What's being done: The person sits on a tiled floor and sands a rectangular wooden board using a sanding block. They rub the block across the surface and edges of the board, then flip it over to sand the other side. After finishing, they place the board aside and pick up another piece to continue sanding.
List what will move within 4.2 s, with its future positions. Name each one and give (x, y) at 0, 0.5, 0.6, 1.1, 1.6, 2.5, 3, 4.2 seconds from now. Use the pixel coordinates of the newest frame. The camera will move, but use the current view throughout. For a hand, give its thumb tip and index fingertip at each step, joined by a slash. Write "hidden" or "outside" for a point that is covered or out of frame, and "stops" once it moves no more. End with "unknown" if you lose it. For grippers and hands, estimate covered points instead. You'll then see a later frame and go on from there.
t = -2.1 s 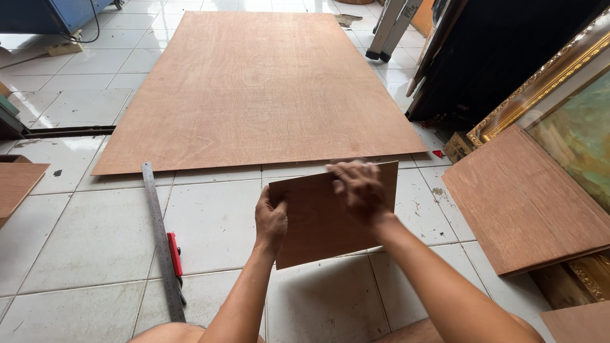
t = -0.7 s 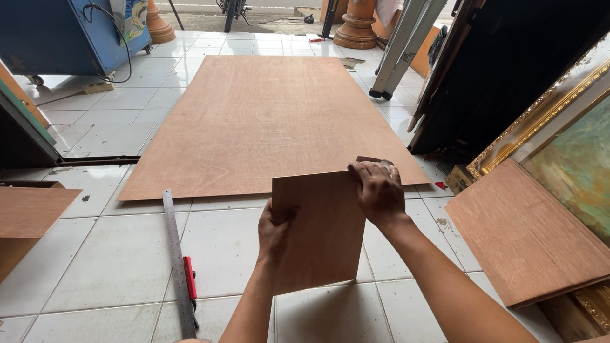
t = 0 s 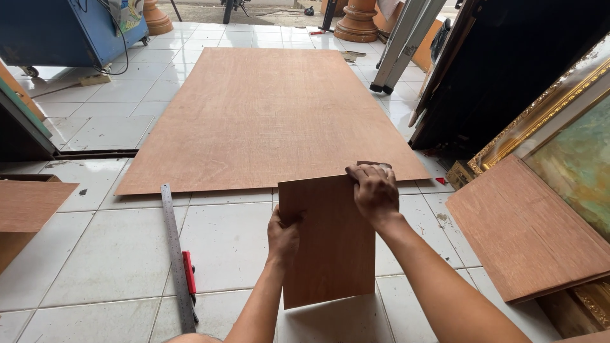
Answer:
small rectangular plywood board: (327, 240) (329, 244) (330, 246) (330, 253) (333, 261) (336, 265) (339, 267) (327, 230)
dark folded sandpaper: (373, 168) (346, 166) (361, 166) (346, 175) (328, 183) (321, 184) (298, 189) (335, 164)
left hand: (307, 213)/(298, 213) (309, 217)/(301, 213) (308, 218)/(301, 214) (310, 220)/(303, 215) (313, 225)/(306, 220) (312, 229)/(308, 223) (313, 230)/(309, 224) (300, 211)/(279, 175)
right hand: (357, 186)/(350, 167) (339, 192)/(327, 167) (357, 190)/(347, 164) (336, 200)/(327, 175) (326, 212)/(308, 189) (310, 216)/(299, 191) (296, 218)/(281, 201) (328, 173)/(321, 156)

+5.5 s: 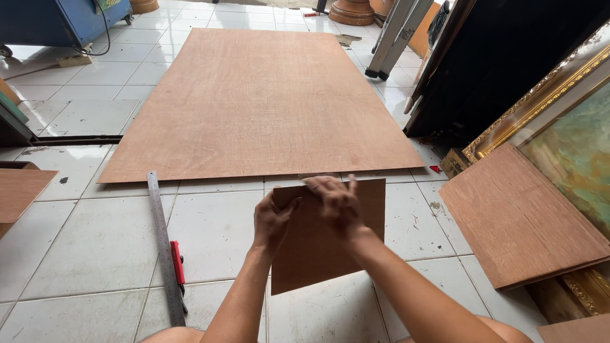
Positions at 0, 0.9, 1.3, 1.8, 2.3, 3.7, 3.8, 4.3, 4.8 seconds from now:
small rectangular plywood board: (326, 235) (335, 208) (302, 237) (313, 239) (315, 241) (335, 228) (340, 220) (324, 209) (318, 218)
dark folded sandpaper: (326, 179) (381, 143) (324, 166) (302, 155) (315, 160) (383, 163) (376, 151) (321, 163) (397, 237)
left hand: (303, 198)/(293, 203) (295, 198)/(263, 173) (283, 196)/(280, 197) (288, 201)/(286, 201) (293, 201)/(292, 204) (304, 204)/(300, 202) (298, 199)/(260, 179) (290, 196)/(287, 198) (265, 203)/(263, 209)
right hand: (321, 202)/(304, 181) (379, 151)/(377, 136) (311, 179)/(306, 164) (304, 186)/(291, 157) (314, 188)/(302, 159) (371, 169)/(370, 160) (365, 157)/(369, 142) (319, 181)/(304, 165) (397, 238)/(408, 218)

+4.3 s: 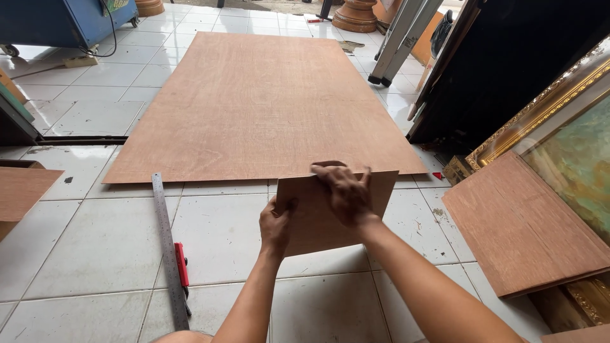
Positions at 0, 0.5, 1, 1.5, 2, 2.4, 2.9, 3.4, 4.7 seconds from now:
small rectangular plywood board: (332, 213) (324, 222) (324, 238) (326, 233) (326, 230) (358, 213) (240, 171) (209, 128) (209, 128)
dark folded sandpaper: (329, 168) (401, 242) (398, 246) stops
left hand: (298, 200)/(295, 202) (272, 206)/(269, 212) (271, 213)/(270, 220) (269, 218)/(272, 220) (282, 213)/(268, 200) (285, 291)/(267, 289) (146, 202)/(157, 197) (154, 202)/(157, 199) (363, 281)/(363, 274)
right hand: (327, 185)/(312, 169) (402, 244)/(412, 224) (378, 233)/(373, 230) (371, 220)/(368, 226) (381, 225)/(377, 224) (406, 227)/(406, 226) (253, 206)/(255, 198) (177, 175)/(179, 183) (533, 245)/(535, 241)

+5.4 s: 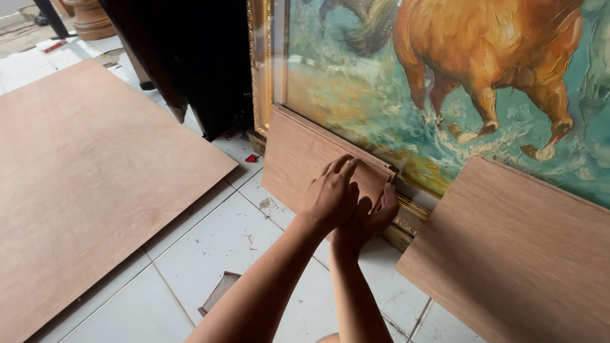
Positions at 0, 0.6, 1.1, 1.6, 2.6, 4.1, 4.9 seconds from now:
dark folded sandpaper: (219, 294) (219, 294) (219, 294) (219, 294) (206, 290) outside outside
small rectangular plywood board: (315, 170) (314, 168) (305, 173) (162, 260) outside outside outside
left hand: (353, 187)/(357, 163) (340, 183)/(327, 166) (318, 196)/(311, 183) (139, 303)/(94, 337) outside outside outside
right hand: (367, 202)/(389, 185) (363, 199)/(385, 185) (355, 185)/(355, 183) (244, 225)/(243, 222) (211, 313)/(211, 304) outside outside

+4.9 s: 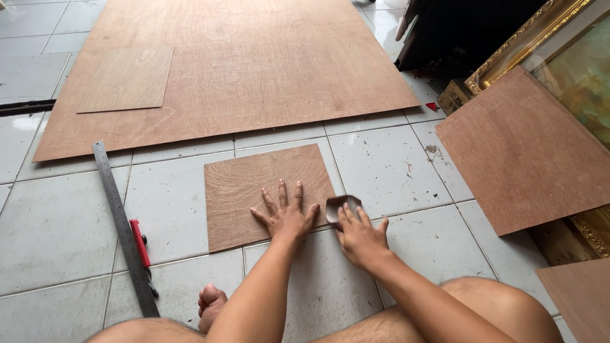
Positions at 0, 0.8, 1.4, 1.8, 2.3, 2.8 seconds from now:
dark folded sandpaper: (343, 209) (340, 196) (344, 214) (343, 215) (323, 173) (321, 166)
right hand: (338, 229)/(340, 212) (336, 216)/(338, 197) (341, 236)/(339, 217) (339, 237)/(337, 218) (319, 190)/(321, 174) (322, 185)/(319, 167)

